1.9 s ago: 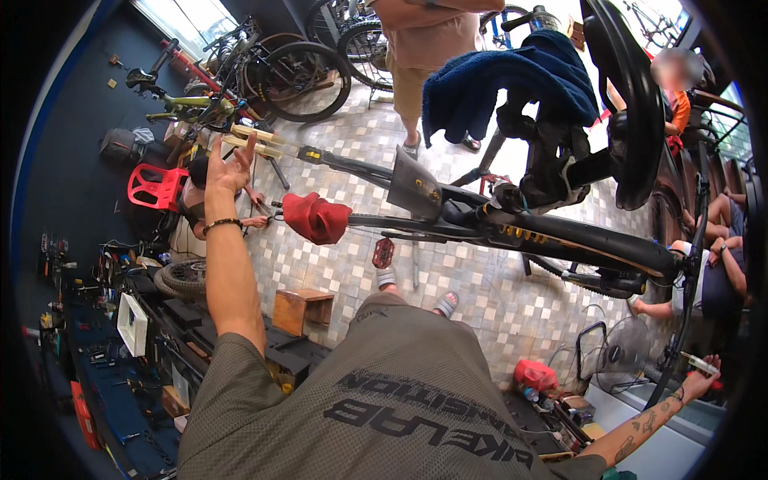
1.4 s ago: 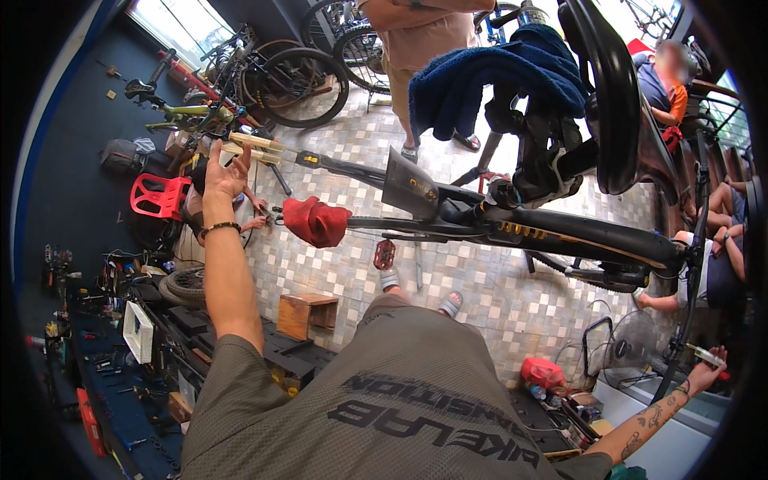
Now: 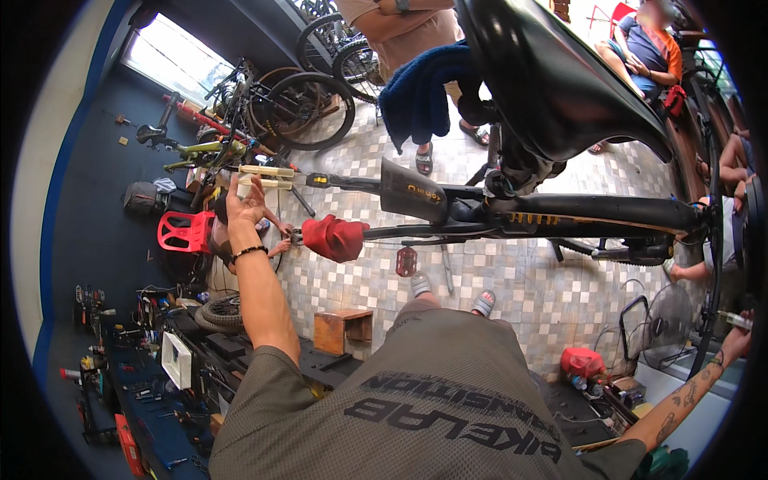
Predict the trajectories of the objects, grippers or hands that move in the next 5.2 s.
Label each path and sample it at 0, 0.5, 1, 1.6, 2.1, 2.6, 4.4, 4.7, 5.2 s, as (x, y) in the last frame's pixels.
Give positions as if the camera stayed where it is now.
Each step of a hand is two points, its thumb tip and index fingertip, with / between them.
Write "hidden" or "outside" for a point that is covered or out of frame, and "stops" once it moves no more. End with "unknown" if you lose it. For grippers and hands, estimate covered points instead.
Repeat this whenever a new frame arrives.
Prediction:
syringe of yellowish fluid: (266, 172) (266, 172) (266, 172) (278, 165) (293, 174) hidden (287, 167) stops
syringe of yellowish fluid: (269, 184) (262, 203) (268, 178) hidden hidden hidden hidden hidden hidden
left hand: (234, 169)/(259, 170) (256, 149)/(281, 151) (238, 172)/(261, 173) (247, 185)/(271, 181) (243, 197)/(263, 193) (242, 178)/(268, 181) stops

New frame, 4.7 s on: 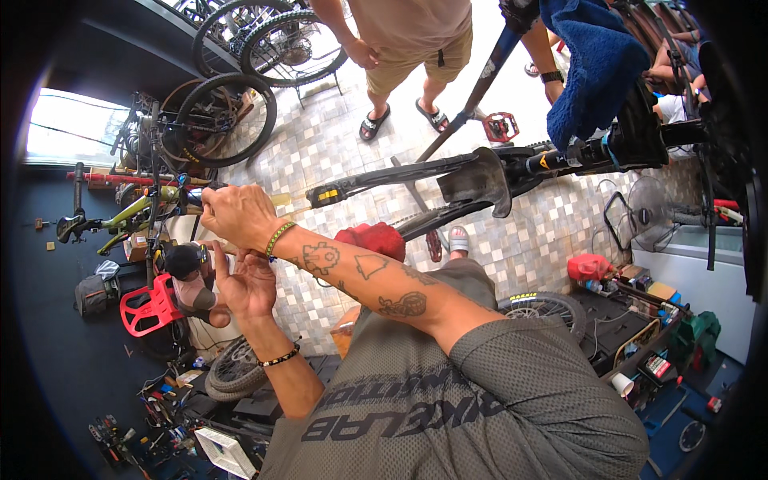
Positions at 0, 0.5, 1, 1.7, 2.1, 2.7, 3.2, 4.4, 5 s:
red cloth: (372, 239) (372, 239) (372, 239) (372, 239) (368, 250) (361, 215) (370, 216) (437, 184) (437, 184)
syringe of yellowish fluid: (277, 199) (280, 199) (267, 202) (248, 207) stops
left hand: (210, 246)/(240, 234) (209, 245)/(240, 234) (210, 243)/(244, 229) (315, 240)/(309, 232) (336, 247)/(335, 250) (317, 217)/(321, 212) (333, 221)/(329, 212) (433, 131)/(426, 99) (469, 267)/(466, 263)
right hand: (207, 208)/(214, 207) (206, 204)/(216, 205) (216, 210)/(227, 198) (418, 136)/(419, 140) (410, 142)/(415, 149) (419, 148)/(425, 153) (415, 155)/(420, 156) (502, 342)/(504, 339) (456, 429)/(456, 431)

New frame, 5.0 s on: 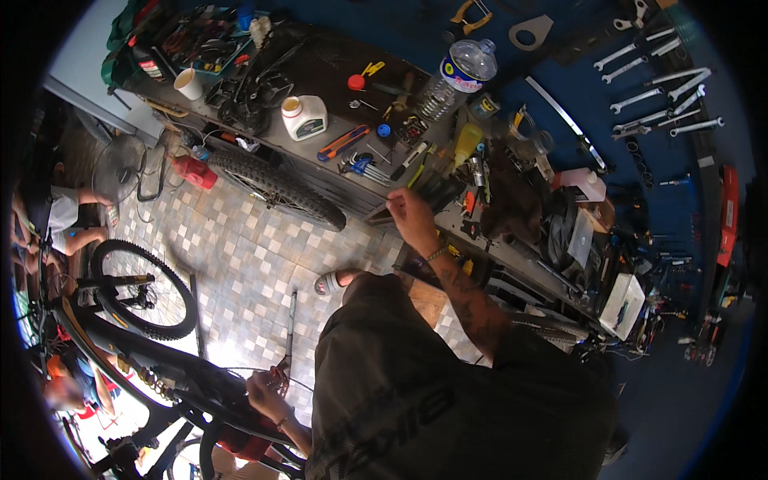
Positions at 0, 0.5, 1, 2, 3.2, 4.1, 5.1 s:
yellow-handled needle-nose pliers: hidden hidden hidden hidden hidden (413, 453) (362, 449)
left hand: (256, 376)/(257, 373) (264, 360)/(260, 352) (280, 352)/(277, 344) (356, 320)/(352, 308) (423, 398)/(416, 396) (400, 457)/(404, 446) (357, 455)/(349, 446)
right hand: (387, 205)/(391, 199) (390, 205)/(395, 202) (376, 238)/(378, 231) (530, 328)/(532, 332) (559, 292)/(559, 286) (435, 452)/(411, 459) (340, 469)/(333, 463)

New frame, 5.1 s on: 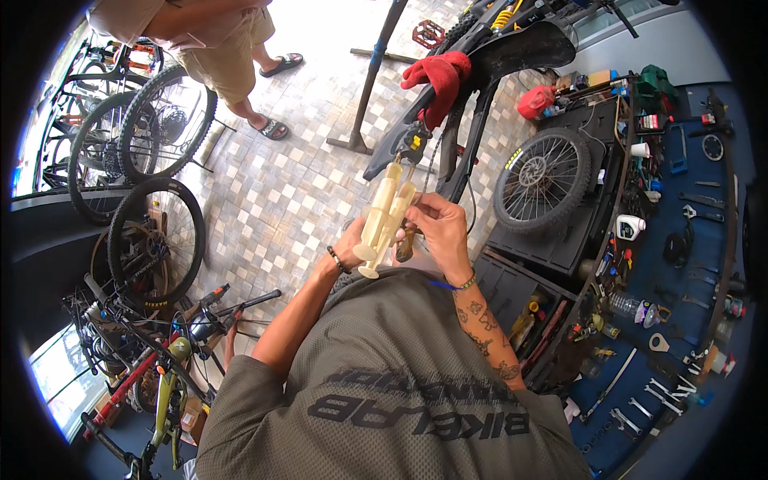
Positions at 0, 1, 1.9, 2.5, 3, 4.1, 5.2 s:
yellow-handled needle-nose pliers: (406, 244) (380, 201) (379, 198) hidden hidden hidden hidden
left hand: (398, 236)/(399, 224) (398, 212)/(404, 205) (396, 213)/(392, 199) (422, 216)/(418, 211) (430, 212)/(422, 203) (410, 196)/(414, 212) (414, 216)/(414, 207)
right hand: (403, 209)/(403, 199) (412, 189)/(410, 179) (409, 188)/(406, 181) (415, 189)/(415, 181) (418, 188)/(419, 179) (416, 188)/(420, 180) (415, 195)/(416, 186)

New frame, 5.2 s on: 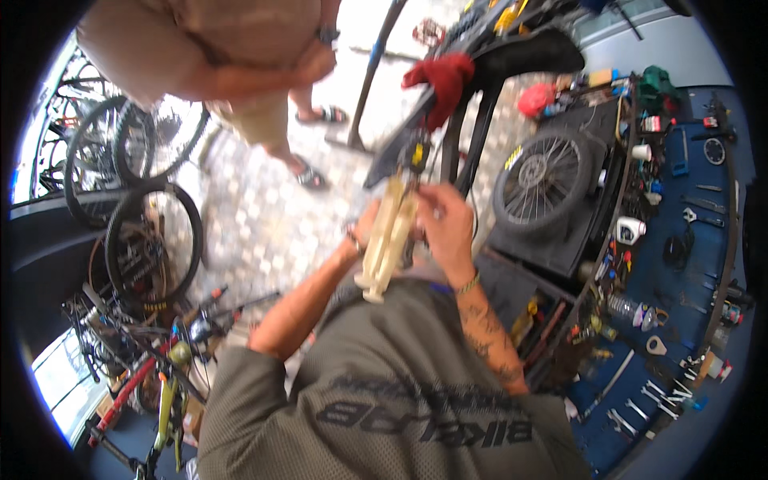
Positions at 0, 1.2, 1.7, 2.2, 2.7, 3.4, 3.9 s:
yellow-handled needle-nose pliers: hidden (342, 188) (335, 184) (342, 178) (337, 166) (343, 177) (338, 168)
syringe of yellowish fluid: (398, 240) (375, 236) (374, 242) (376, 243) (378, 238) (383, 234) (388, 223)
left hand: (413, 223)/(413, 213) (355, 200)/(358, 201) (342, 198)/(341, 194) (352, 193)/(332, 202) (340, 183)/(319, 186) (350, 192)/(332, 202) (343, 186)/(324, 191)
right hand: (414, 204)/(415, 193) (376, 185)/(376, 180) (374, 186)/(372, 182) stops

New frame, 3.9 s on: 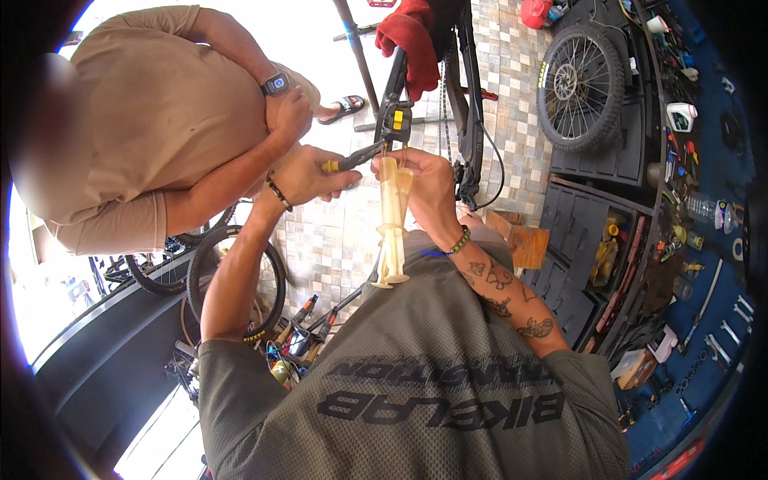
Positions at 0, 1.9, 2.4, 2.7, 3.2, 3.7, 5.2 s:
yellow-handled needle-nose pliers: (348, 161) (352, 166) (351, 157) (348, 188) (497, 229) hidden hidden
syringe of yellowish fluid: (390, 218) (393, 224) (396, 219) (385, 213) (385, 213) hidden (380, 193)
left hand: (359, 175)/(346, 186) (360, 186)/(349, 194) (359, 176)/(347, 185) (359, 207)/(360, 210) (505, 254)/(501, 230) (596, 193)/(599, 163) (393, 226)/(360, 208)
right hand: (379, 166)/(378, 161) (412, 191)/(388, 181) (418, 182)/(393, 180) (438, 223)/(420, 228) (548, 218)/(519, 201) (664, 182)/(672, 185) (390, 160)/(384, 163)

